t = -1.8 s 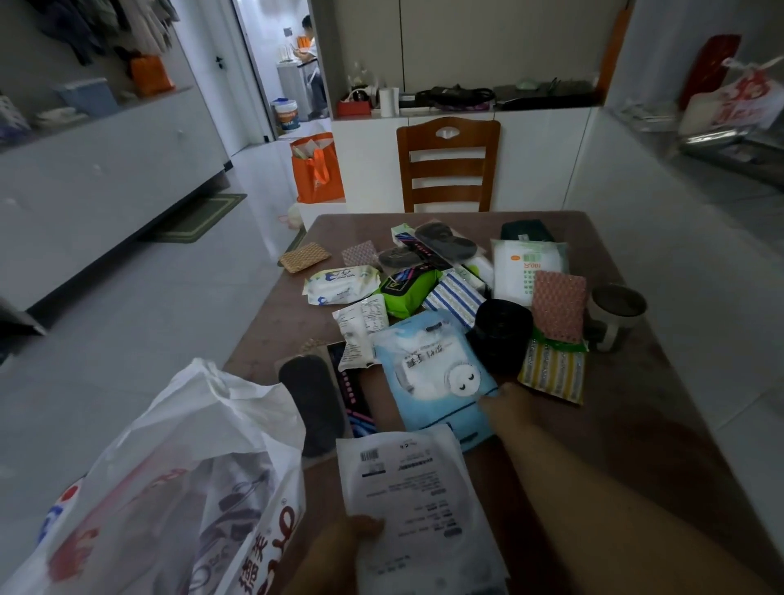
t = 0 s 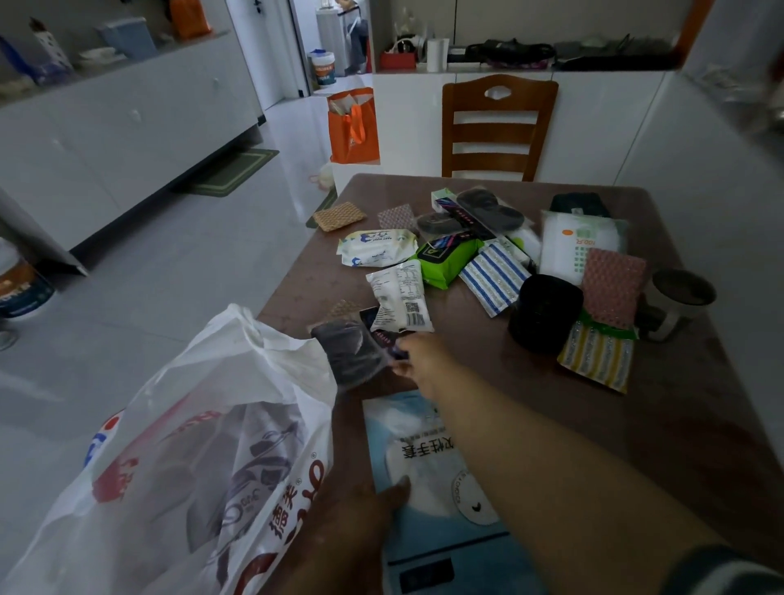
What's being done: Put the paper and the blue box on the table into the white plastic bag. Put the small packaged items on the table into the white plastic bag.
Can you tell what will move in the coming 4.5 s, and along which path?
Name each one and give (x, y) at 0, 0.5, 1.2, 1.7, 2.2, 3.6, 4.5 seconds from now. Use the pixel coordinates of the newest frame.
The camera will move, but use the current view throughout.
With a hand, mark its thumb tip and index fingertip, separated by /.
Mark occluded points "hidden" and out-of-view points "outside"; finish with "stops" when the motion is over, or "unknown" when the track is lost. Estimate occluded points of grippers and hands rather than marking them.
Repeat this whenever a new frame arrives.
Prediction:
white plastic shopping bag: (202, 460) (202, 460) outside (142, 572) (130, 504) (280, 359) (280, 359)
light blue glove packet: hidden (461, 506) (487, 546) (299, 560) (234, 514) (305, 382) (305, 382)
packaged black eye mask: (355, 350) (459, 510) (477, 513) (289, 539) (224, 495) (283, 424) (283, 424)
yellow striped scouring pad: (597, 355) (597, 355) (597, 355) (597, 355) (597, 355) (597, 355) (538, 403)
right hand: (395, 347)/(393, 349) (505, 479)/(516, 479) (500, 481)/(463, 428) (331, 500)/(328, 470) (262, 457)/(278, 429) (475, 345)/(485, 367) (559, 378)/(555, 398)

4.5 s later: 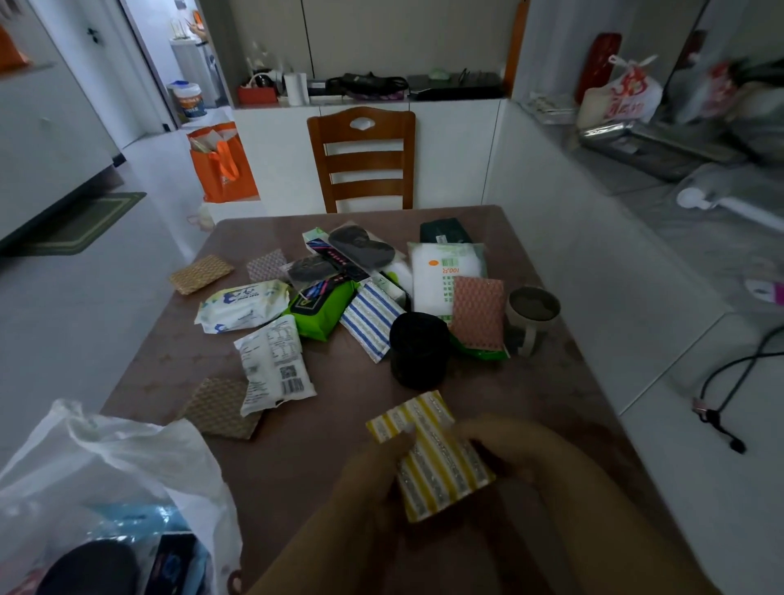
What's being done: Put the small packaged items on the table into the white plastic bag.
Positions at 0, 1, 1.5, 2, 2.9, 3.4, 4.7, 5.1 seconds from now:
white plastic shopping bag: (122, 503) (122, 503) (122, 503) (122, 503) (122, 503) (122, 503) (122, 503) outside
yellow striped scouring pad: (430, 454) (361, 430) (262, 432) (258, 423) (224, 465) (269, 451) (273, 451) outside
pink scouring pad: (478, 313) (342, 364) (329, 420) (321, 447) (317, 478) (280, 453) (286, 456) (269, 582)
blue striped scouring pad: (372, 319) (372, 319) (365, 322) (330, 383) (284, 428) (345, 449) (353, 502) (327, 580)
small white packet with barcode: (274, 364) (274, 364) (274, 364) (274, 364) (291, 345) (376, 309) (365, 414) (383, 424)
left hand: (417, 429)/(418, 438) (296, 403)/(344, 391) (303, 412)/(304, 417) (275, 406)/(305, 403) (276, 424)/(282, 425) (334, 459)/(328, 448) (312, 456)/(336, 434) (171, 469)/(250, 493)
right hand: (440, 429)/(441, 449) (357, 354)/(354, 357) (382, 308)/(386, 307) (347, 355)/(353, 359) (293, 332)/(294, 331) (384, 303)/(375, 295) (364, 470)/(341, 457) (350, 480)/(298, 480)

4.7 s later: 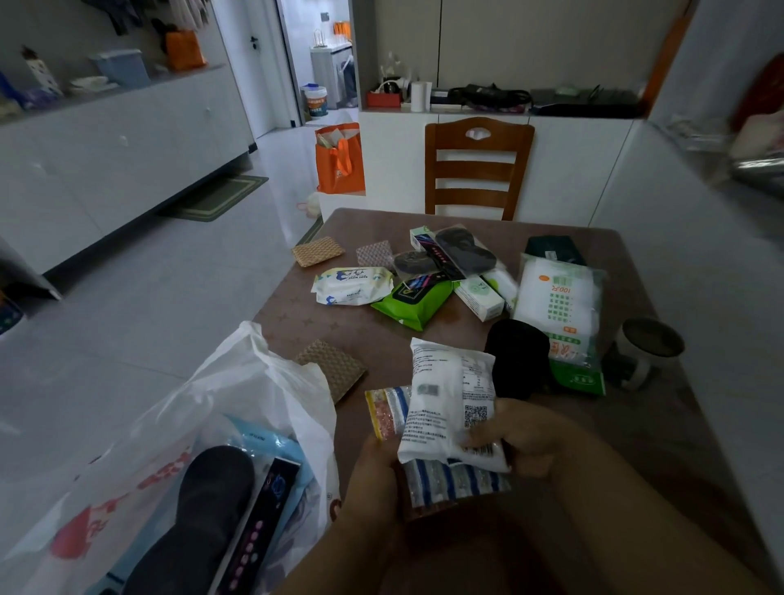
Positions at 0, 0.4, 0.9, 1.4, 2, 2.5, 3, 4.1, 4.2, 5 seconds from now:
white plastic shopping bag: (190, 460) (141, 507) (206, 447) (195, 548) (282, 475) (282, 475) (282, 475) (282, 475) (282, 475) (244, 494)
yellow striped scouring pad: (376, 411) (346, 531) outside hidden hidden hidden hidden hidden hidden hidden
pink scouring pad: (388, 417) (388, 495) outside (157, 544) (140, 557) stops
blue striped scouring pad: (447, 472) (445, 505) outside (200, 551) (187, 560) stops
small white packet with barcode: (451, 405) (476, 415) (272, 526) (263, 460) (256, 485) (256, 485) (256, 485) (256, 485) (256, 485) hidden
brown scouring pad: (332, 368) (332, 368) (332, 368) (332, 368) (332, 368) (342, 357) (391, 368) (424, 336) (403, 361) (170, 470)
white baby wipes pack: (352, 285) (352, 285) (352, 285) (352, 285) (352, 285) (352, 285) (356, 283) (397, 346) (386, 371) (236, 513)
left hand: (417, 420)/(435, 410) (319, 394)/(368, 434) (122, 424)/(160, 465) (194, 417)/(198, 464) (263, 303)/(261, 319) (332, 307)/(331, 310) (336, 280)/(335, 284) (377, 284)/(381, 273) (364, 298)/(372, 294) (234, 355)/(226, 403)
right hand: (456, 449)/(438, 431) (465, 444)/(418, 431) outside (185, 536)/(204, 514) (356, 350)/(364, 357) (353, 361)/(360, 362) (406, 373)/(414, 370) (453, 348)/(432, 328) (423, 371)/(404, 349) (231, 460)/(263, 440)

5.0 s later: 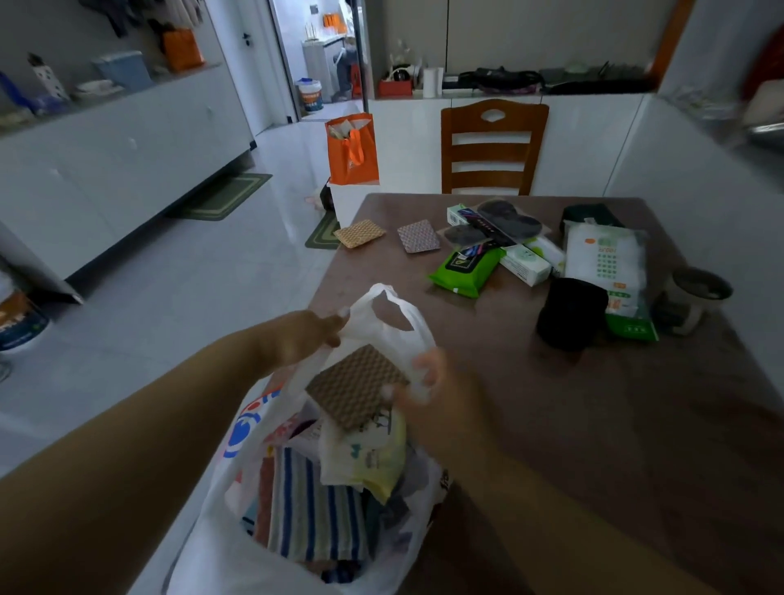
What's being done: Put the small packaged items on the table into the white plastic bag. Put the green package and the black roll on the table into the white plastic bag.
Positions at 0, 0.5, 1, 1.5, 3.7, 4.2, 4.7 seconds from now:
white plastic shopping bag: (325, 454) (329, 455) (371, 403) (398, 393) (388, 390) stops
brown scouring pad: (356, 385) (372, 366) stops
packaged black eye mask: (506, 221) (506, 221) (506, 221) (506, 221) (498, 214) (483, 212) (479, 222)
packaged black eye mask: (467, 238) (467, 238) (467, 238) (467, 238) (471, 230) (466, 238) (474, 261)
left hand: (350, 309)/(345, 352) (306, 386)/(290, 382) (357, 255)/(358, 271) (428, 357)/(393, 394) (461, 229)/(460, 232) (433, 201)/(452, 217) (423, 242)/(403, 240)
right hand: (380, 389)/(398, 374) (400, 352)/(403, 360) (474, 285)/(480, 293) (486, 254)/(511, 245) (513, 217)/(521, 220) (478, 218)/(482, 227) (488, 223)/(490, 229)

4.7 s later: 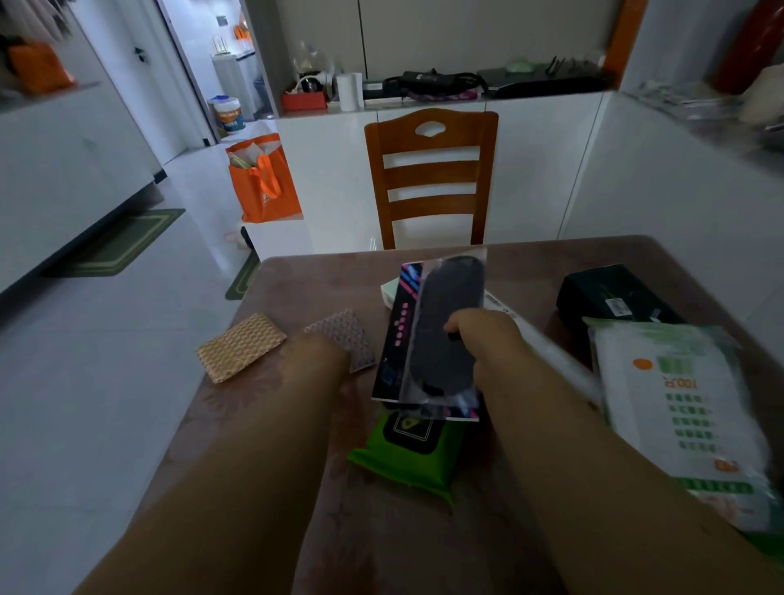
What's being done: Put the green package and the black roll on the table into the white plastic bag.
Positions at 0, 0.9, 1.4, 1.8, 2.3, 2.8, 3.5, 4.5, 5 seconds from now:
packaged black eye mask: (435, 329) (419, 346) (419, 345) (436, 369) (545, 360) (464, 367) hidden outside outside
packaged black eye mask: (435, 409) (403, 407) (414, 409) (436, 404) (540, 407) (505, 479) hidden hidden hidden
lilac scouring pad: (342, 337) (419, 343) (419, 343) (445, 361) (562, 363) (521, 441) hidden hidden hidden
tan-orange scouring pad: (240, 347) (256, 334) (266, 321) (447, 299) (575, 302) (521, 359) hidden hidden hidden
bright green wipes pack: (413, 448) (413, 448) (413, 448) (413, 448) (431, 438) (407, 407) hidden hidden hidden
left hand: (347, 351)/(316, 346) (273, 343)/(240, 339) (257, 340)/(254, 342) (408, 318)/(418, 326) (456, 399)/(428, 401) (440, 327)/(451, 363) (331, 364)/(402, 436) unknown
right hand: (451, 327)/(454, 331) (416, 330)/(428, 323) (416, 330)/(430, 324) (487, 269)/(446, 289) (561, 295)/(570, 304) (515, 357)/(498, 356) unknown

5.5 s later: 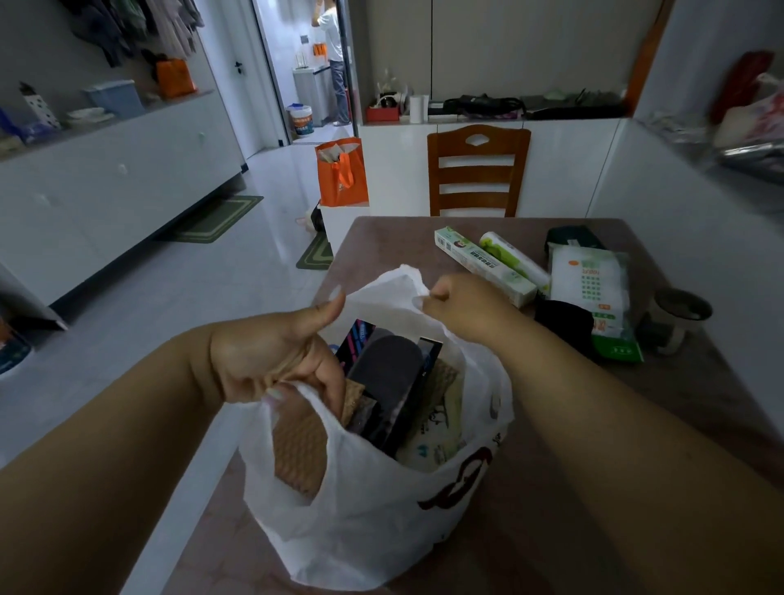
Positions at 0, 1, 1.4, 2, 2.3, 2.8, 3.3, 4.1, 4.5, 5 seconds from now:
white plastic shopping bag: (374, 436) (299, 383) (299, 383) (299, 383) (299, 383) (299, 383) (299, 383) (299, 383) (299, 383) (376, 461)
green and white glove package: (592, 294) (592, 294) (592, 294) (584, 287) (581, 247) (492, 250) (565, 285) (626, 388) (533, 479) (449, 415)
black roll of garbage bags: (565, 325) (565, 325) (565, 325) (565, 325) (565, 325) (565, 325) (629, 291) (646, 329) (545, 361) (468, 323)
left hand: (341, 296)/(337, 418) (621, 166)/(604, 255) (608, 210)/(603, 244) (556, 273)/(542, 284) (559, 240)/(556, 253) (481, 245)/(475, 255) (550, 266)/(547, 274) (638, 281)/(606, 299) (400, 274)/(420, 367) (376, 330)/(398, 372)
right hand: (413, 299)/(427, 311) (591, 265)/(581, 284) (629, 261)/(632, 276) (603, 258)/(611, 262) (584, 203)/(585, 210) (544, 292)/(548, 285) (636, 255)/(628, 261) (671, 297)/(602, 298) (565, 330)/(521, 340) (464, 288)/(452, 318)

